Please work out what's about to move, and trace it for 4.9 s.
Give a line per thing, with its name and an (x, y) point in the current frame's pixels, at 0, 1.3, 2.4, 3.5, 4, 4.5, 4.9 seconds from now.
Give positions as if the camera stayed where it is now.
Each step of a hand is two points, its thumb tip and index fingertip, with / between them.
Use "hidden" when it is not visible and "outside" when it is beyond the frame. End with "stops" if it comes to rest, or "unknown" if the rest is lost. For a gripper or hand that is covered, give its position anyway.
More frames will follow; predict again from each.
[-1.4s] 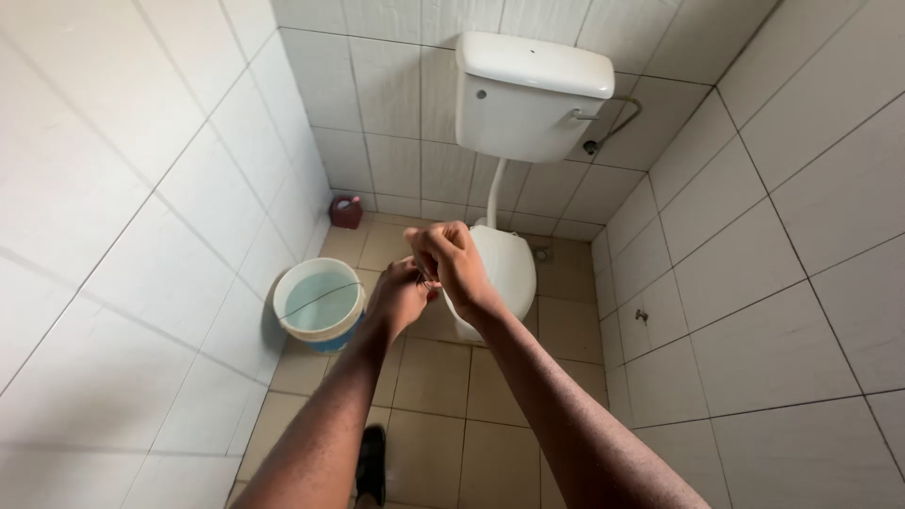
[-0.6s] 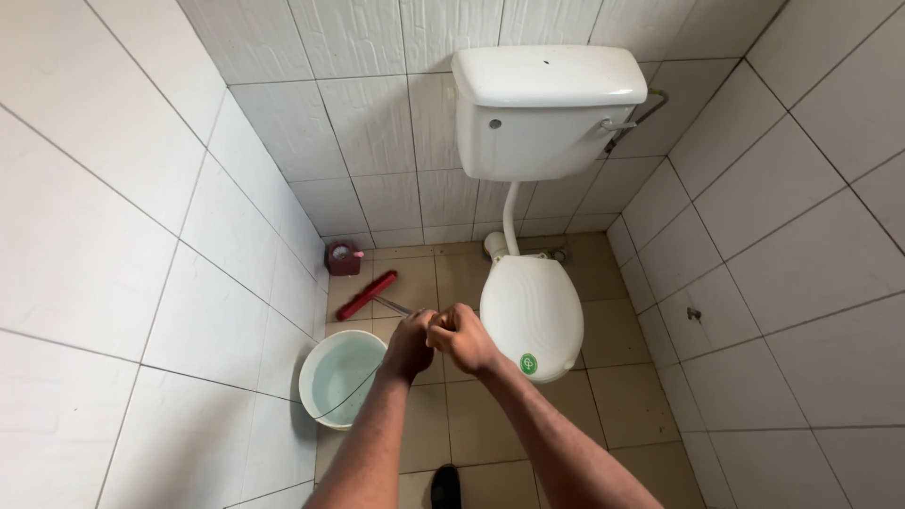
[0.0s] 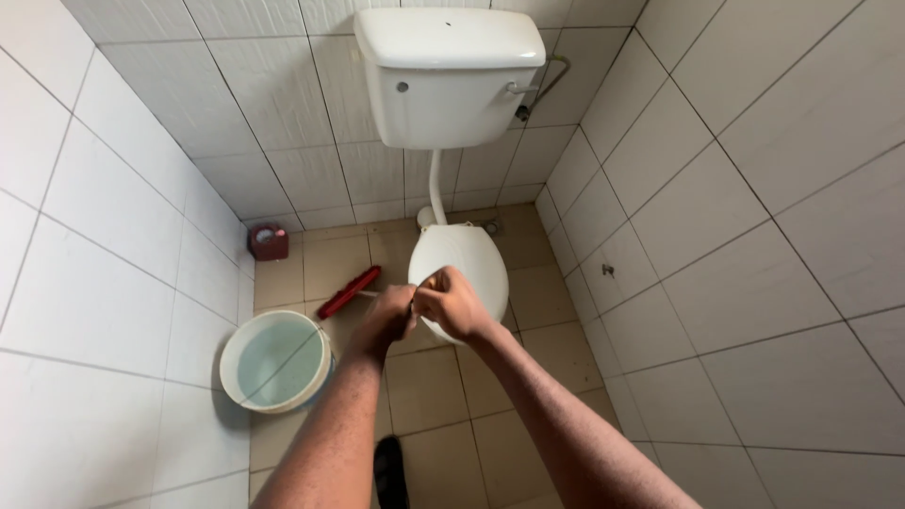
red broom with metal handle: (368, 294) (378, 261) (364, 270) (391, 330) (387, 389) (368, 294) (368, 303)
left hand: (414, 310)/(418, 303) (412, 302)/(414, 314) (403, 310)/(394, 301) (401, 392)/(413, 375) (414, 420)/(422, 418) (383, 347)/(396, 332) (382, 371)/(397, 369)
right hand: (422, 300)/(431, 316) (414, 327)/(411, 321) (414, 354)/(412, 334) (430, 447)/(431, 442) (439, 506)/(427, 466) (386, 384)/(384, 350) (396, 435)/(389, 387)

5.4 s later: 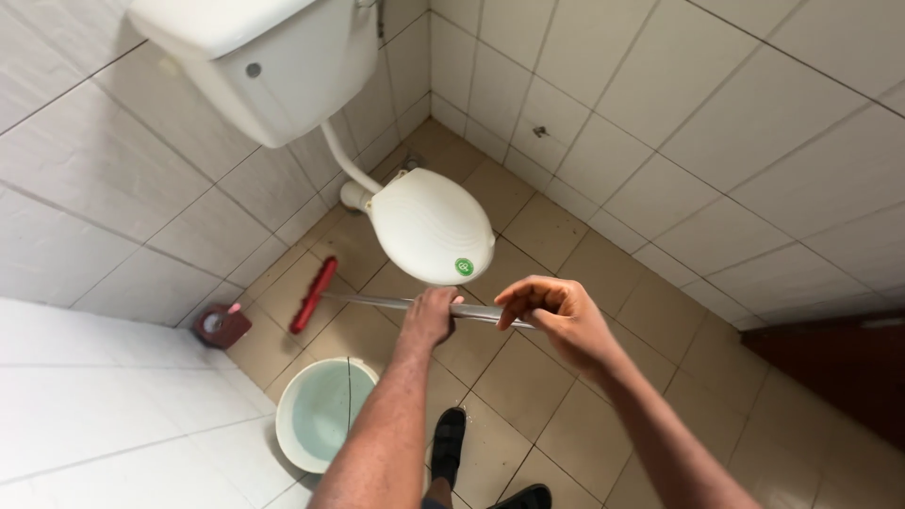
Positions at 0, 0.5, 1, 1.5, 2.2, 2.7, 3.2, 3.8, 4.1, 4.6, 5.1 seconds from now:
red broom with metal handle: (387, 303) (344, 343) (361, 296) (317, 321) (401, 272) (355, 257) (416, 275) (354, 244) (363, 261) (387, 279) (329, 262)
left hand: (459, 298)/(454, 303) (413, 344)/(412, 342) (422, 285)/(435, 278) (383, 334)/(384, 310) (481, 260)/(483, 253) (407, 306)/(412, 281) (471, 328)/(476, 311) (406, 264)/(412, 252) (418, 304)/(416, 285) (426, 321)/(441, 310) (383, 302)/(374, 295)
right hand: (533, 320)/(499, 304) (454, 325)/(457, 347) (471, 224)/(479, 252) (405, 310)/(418, 333) (515, 186)/(541, 218) (423, 284)/(432, 307) (535, 281)/(546, 305) (455, 228)/(449, 239) (446, 268)/(448, 295) (482, 287)/(497, 319) (420, 315)/(434, 345)

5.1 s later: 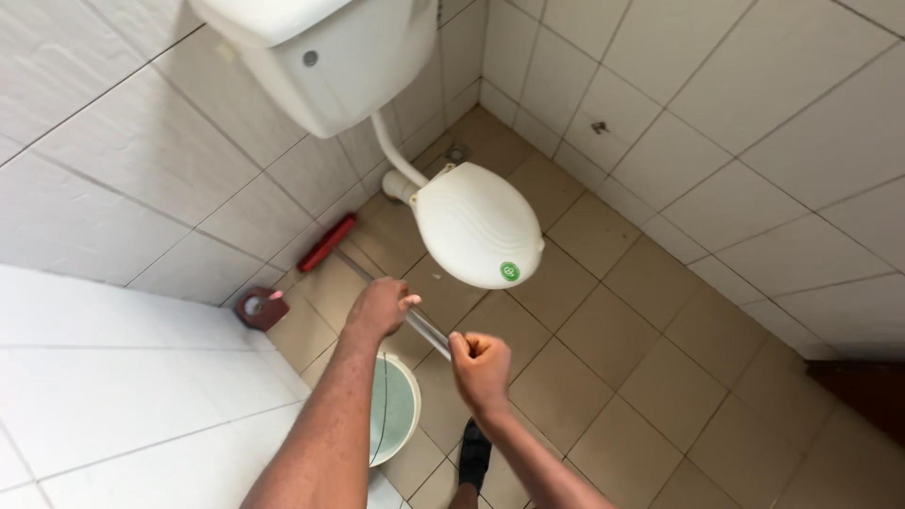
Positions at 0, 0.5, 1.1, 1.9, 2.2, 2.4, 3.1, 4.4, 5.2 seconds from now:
red broom with metal handle: (361, 270) (388, 298) (355, 266) (469, 312) (505, 329) (475, 341) (622, 426) (583, 377) (325, 332)
left hand: (414, 312)/(405, 304) (429, 349)/(450, 318) (407, 306)/(417, 275) (552, 350)/(552, 329) (591, 327)/(574, 349) (545, 357)/(539, 362) (684, 448)/(688, 447) (640, 382)/(655, 380) (388, 352)/(393, 345)
right hand: (456, 337)/(469, 370) (462, 356)/(475, 393) (456, 291)/(463, 328) (634, 290)/(633, 327) (770, 323)/(724, 341) (674, 396)/(661, 433) outside (888, 400)/(897, 465) (435, 379)/(420, 380)

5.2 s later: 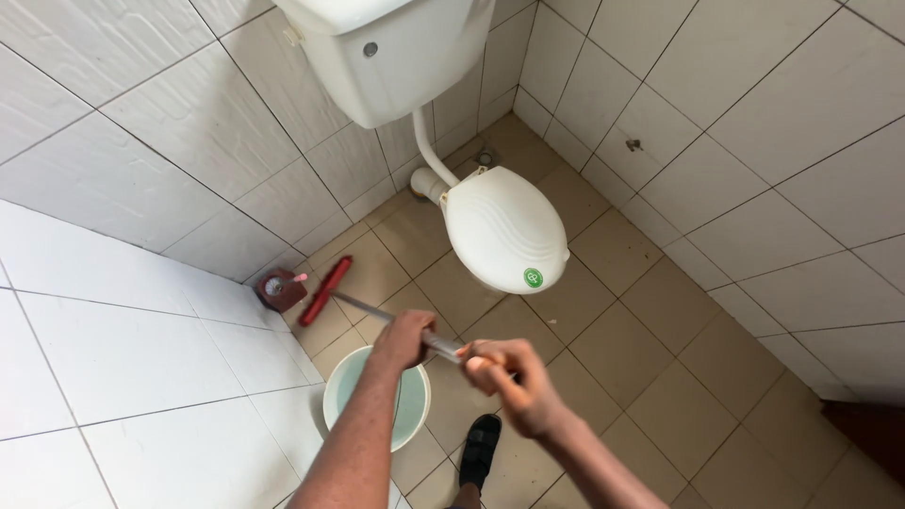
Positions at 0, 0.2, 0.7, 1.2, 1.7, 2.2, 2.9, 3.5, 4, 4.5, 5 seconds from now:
red broom with metal handle: (372, 311) (368, 328) (404, 315) (361, 323) (369, 330) (396, 327) (454, 300) (548, 343) (588, 352) (485, 306) (679, 390)
left hand: (423, 339)/(429, 333) (414, 358)/(422, 353) (454, 338)/(468, 334) (419, 351)/(405, 354) (426, 352)/(410, 364) (436, 355)/(445, 341) (516, 298)/(512, 294) (627, 379)/(629, 358) (665, 375)/(657, 383) (526, 344)/(526, 335) (735, 435)/(753, 428)
right hand: (482, 366)/(467, 365) (455, 410)/(480, 418) (506, 350)/(538, 382) (426, 391)/(448, 402) (437, 406)/(467, 422) (478, 393)/(499, 405) (654, 267)/(628, 316) (762, 362)/(768, 419) outside (624, 347)/(628, 397) outside

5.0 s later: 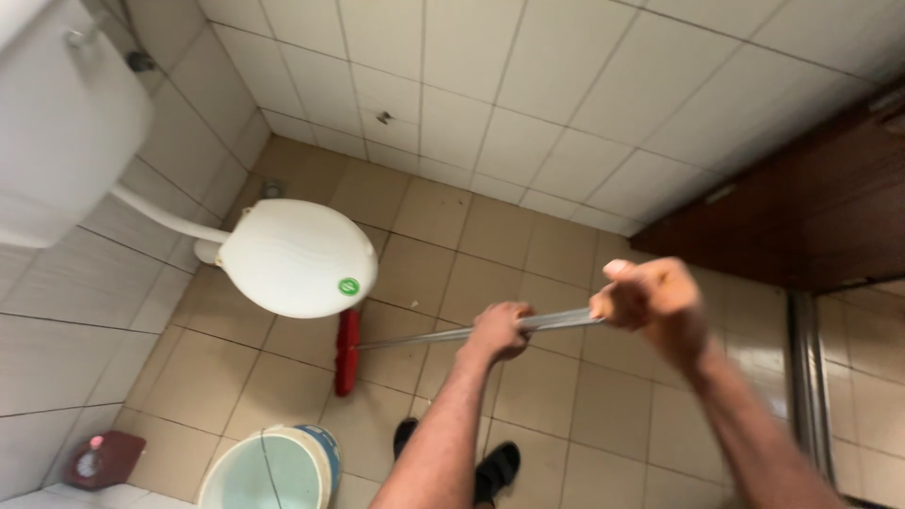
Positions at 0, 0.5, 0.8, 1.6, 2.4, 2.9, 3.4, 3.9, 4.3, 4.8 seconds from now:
red broom with metal handle: (441, 335) (567, 302) (521, 317) (668, 246) (388, 336) (464, 325) (284, 352) (341, 339) (399, 321) (367, 336)
left hand: (522, 335)/(533, 319) (638, 294)/(650, 286) (575, 304)/(583, 298) (644, 256)/(655, 255) (451, 331)/(462, 321) (548, 313)/(559, 302) (371, 342)/(386, 329) (417, 344)/(430, 329) (484, 298)/(490, 294) (438, 310)/(446, 303)
right hand: (620, 264)/(660, 308) (822, 218)/(865, 284) (742, 241)/(746, 280) (761, 158)/(802, 209) (530, 272)/(551, 304) (670, 224)/(710, 273) (404, 289)/(429, 322) (461, 291)/(482, 318) (543, 204)/(587, 239) (491, 215)/(522, 249)

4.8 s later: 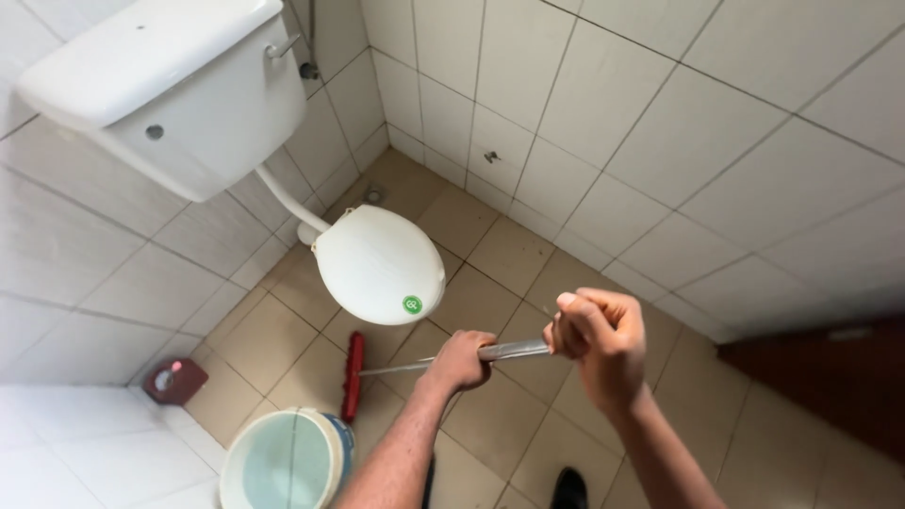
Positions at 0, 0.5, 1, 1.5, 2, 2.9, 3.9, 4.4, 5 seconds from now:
red broom with metal handle: (410, 366) (598, 348) (539, 375) (576, 345) (678, 271) (684, 191) (442, 127) (501, 150) (548, 136)
left hand: (482, 359)/(491, 355) (646, 340)/(658, 331) (584, 352)/(594, 339) (635, 343)/(635, 326) (729, 276)/(726, 272) (730, 218)/(734, 215) (479, 172)/(482, 167) (549, 194)/(556, 193) (592, 175)/(595, 176)
right hand: (563, 296)/(586, 340) (828, 267)/(870, 320) (738, 287)/(779, 328) (760, 263)/(799, 302) (870, 174)/outside (861, 128)/(880, 161) (524, 117)/(522, 139) (611, 114)/(617, 139) (669, 107)/(666, 126)

